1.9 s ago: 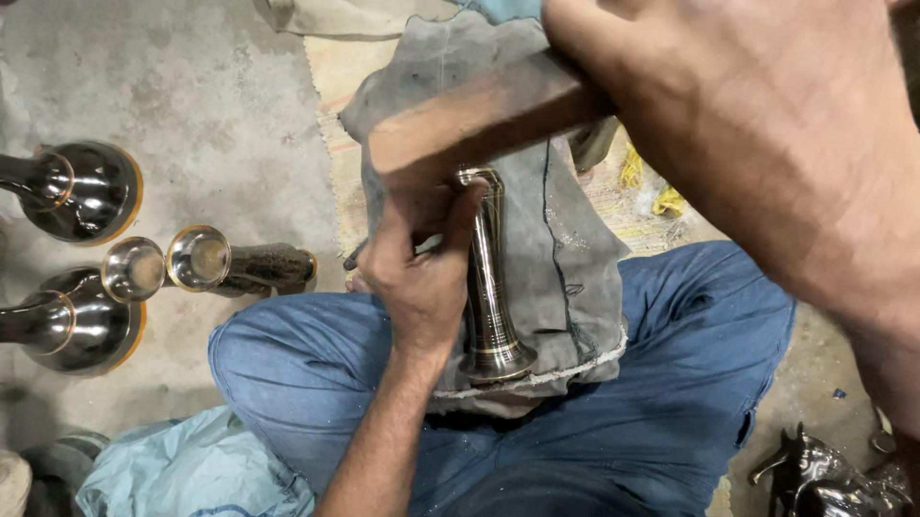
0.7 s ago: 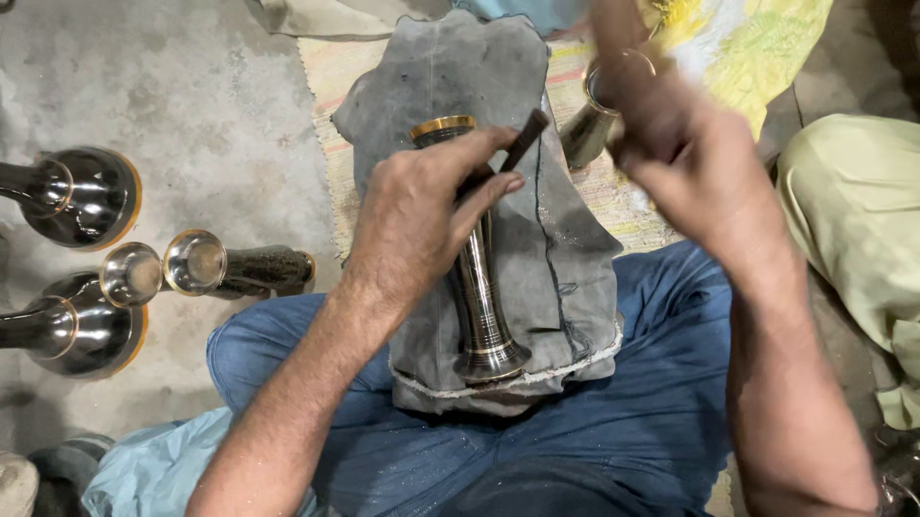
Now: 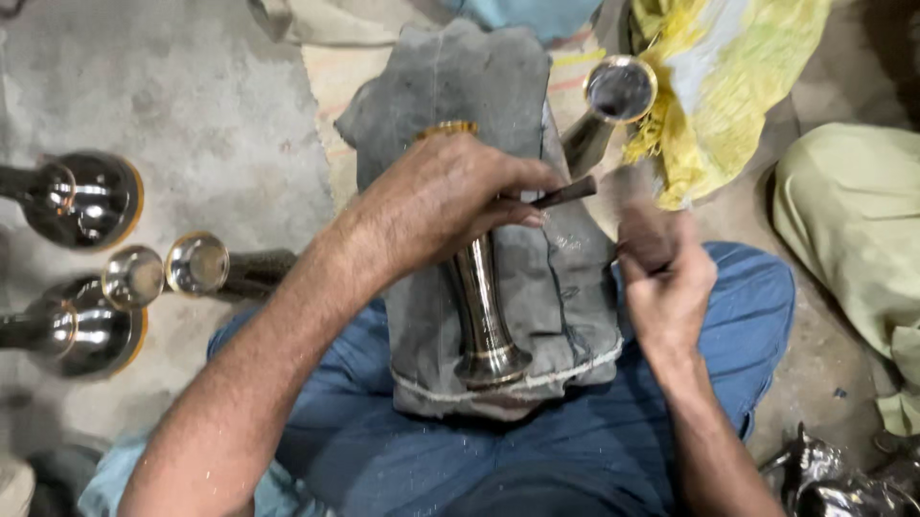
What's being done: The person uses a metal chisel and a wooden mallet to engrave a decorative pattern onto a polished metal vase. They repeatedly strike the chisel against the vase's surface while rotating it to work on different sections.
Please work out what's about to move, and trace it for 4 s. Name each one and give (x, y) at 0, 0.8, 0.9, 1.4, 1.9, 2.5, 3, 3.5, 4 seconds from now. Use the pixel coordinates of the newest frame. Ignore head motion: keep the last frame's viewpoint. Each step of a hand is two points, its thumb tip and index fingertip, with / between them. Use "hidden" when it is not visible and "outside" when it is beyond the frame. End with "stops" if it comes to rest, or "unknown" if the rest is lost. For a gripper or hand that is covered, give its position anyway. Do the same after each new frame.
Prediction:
wooden block mallet: (644, 223) (670, 216) (687, 213) (639, 227) (698, 144) (583, 49) (550, 51) (555, 117) (541, 95)
metal chisel: (546, 200) (537, 195) (538, 200) (539, 210) (504, 179) (446, 165) (442, 165) (440, 194) (447, 187)
left hand: (542, 224)/(560, 182) (526, 217)/(550, 175) (523, 220)/(549, 182) (525, 229)/(553, 194) (505, 209)/(512, 160) (455, 197)/(432, 153) (465, 201)/(439, 163) (465, 211)/(437, 186) (469, 214)/(444, 184)
right hand: (624, 240)/(650, 227) (630, 231)/(661, 213) (634, 228)/(662, 218) (633, 234)/(664, 224) (634, 204)/(667, 169) (597, 107)/(615, 42) (591, 109)/(584, 51) (596, 115)/(592, 66) (586, 110)/(606, 64)

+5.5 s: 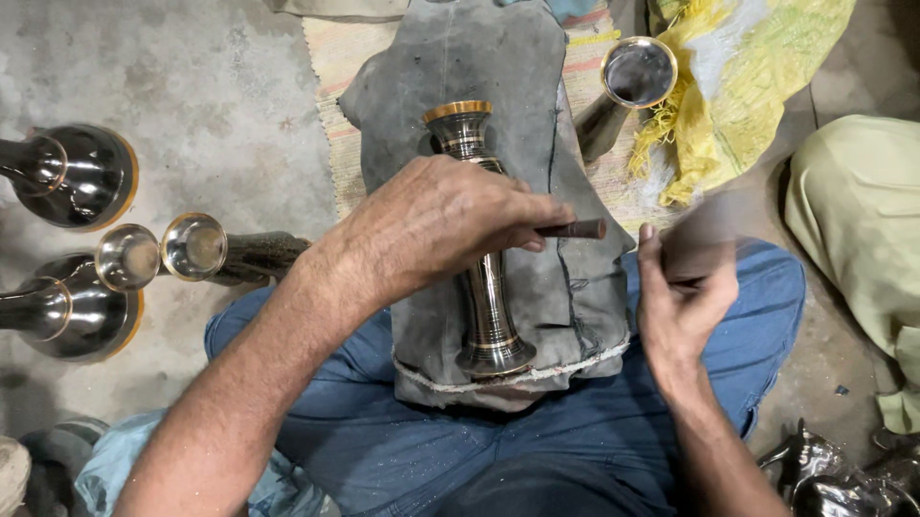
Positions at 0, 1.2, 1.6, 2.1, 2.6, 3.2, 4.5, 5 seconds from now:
wooden block mallet: (697, 241) (701, 200) (677, 170) (604, 118) (444, 66) (460, 124) (556, 89) (616, 112)
metal chisel: (553, 230) (541, 204) (517, 194) (464, 181) (422, 187) hidden (464, 171) (512, 155)
left hand: (536, 249)/(565, 217) (526, 230)/(551, 186) (510, 222)/(524, 173) (486, 205)/(478, 160) (456, 203)/(429, 183) (471, 195)/(443, 193) (481, 193)/(456, 162) (512, 188)/(503, 141)
right hand: (649, 240)/(676, 239) (649, 209)/(677, 205) (656, 194)/(685, 173) (635, 124)/(658, 83) (536, 56)/(529, 16) (523, 56)/(527, 40) (613, 90)/(622, 42) (628, 156)/(651, 119)

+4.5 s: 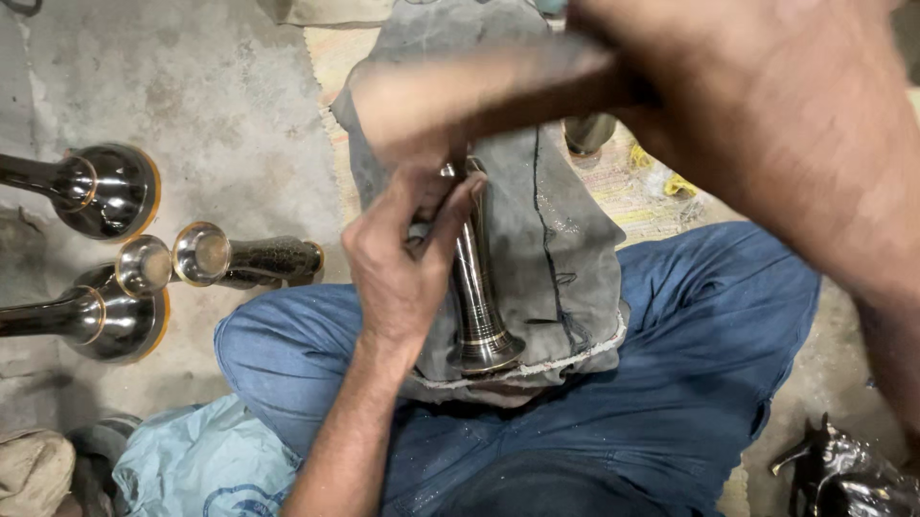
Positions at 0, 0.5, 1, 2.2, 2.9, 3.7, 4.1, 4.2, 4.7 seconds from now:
wooden block mallet: (535, 83) (609, 101) (655, 185) (645, 164) (469, 106) (461, 126) (522, 66) (525, 75) (506, 137)
metal chisel: (454, 169) (499, 152) (539, 178) (456, 172) (439, 198) (383, 215) (430, 195) (418, 193) hidden
left hand: (473, 191)/(446, 161) (501, 185)/(490, 138) (533, 208)/(540, 162) (474, 195)/(450, 153) (468, 212)/(436, 197) (405, 214)/(372, 206) (454, 194)/(418, 178) (448, 197)/(410, 183) (432, 225)/(403, 227)
right hand: (593, 80)/(597, 30) (624, 146)/(645, 106) (621, 211)/(647, 197) (630, 195)/(657, 151) (556, 82)/(570, 49) (473, 207)/(462, 87) (525, 146)/(542, 86) (549, 127)/(551, 61) (542, 80)/(553, 63)

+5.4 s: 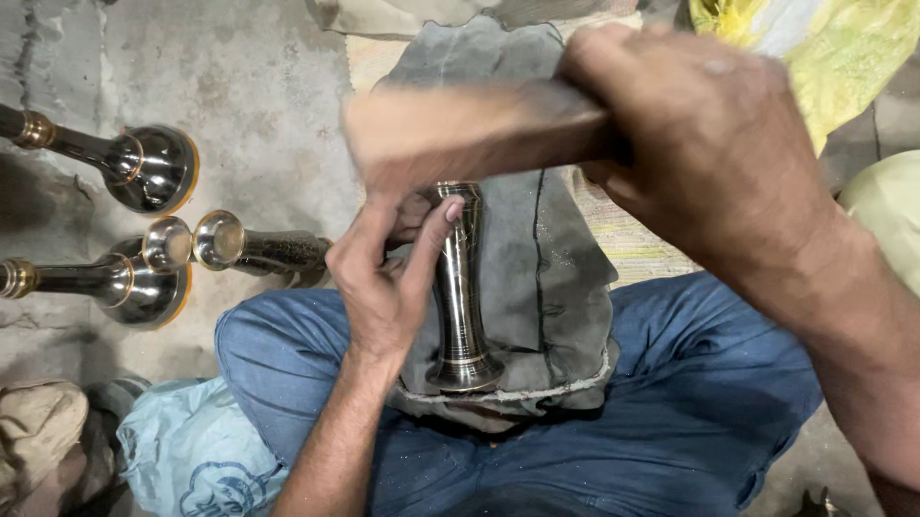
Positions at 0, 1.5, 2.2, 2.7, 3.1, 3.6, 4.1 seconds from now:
wooden block mallet: (532, 124) (634, 207) (606, 157) (564, 56) (491, 93) (497, 137) (530, 157)
metal chisel: hidden (514, 213) (487, 184) (451, 171) (417, 200) (416, 229) (415, 253)
left hand: (453, 213)/(429, 195) (502, 234)/(528, 191) (483, 216)/(485, 165) (461, 207)/(439, 161) (446, 219)/(416, 181) (446, 228)/(420, 228) (437, 253)/(404, 248)
right hand: (581, 136)/(592, 81) (627, 201)/(651, 191) (632, 180)/(642, 138) (593, 119)/(603, 69) (562, 133)/(552, 64) (556, 125)/(544, 77) (573, 148)/(573, 101)

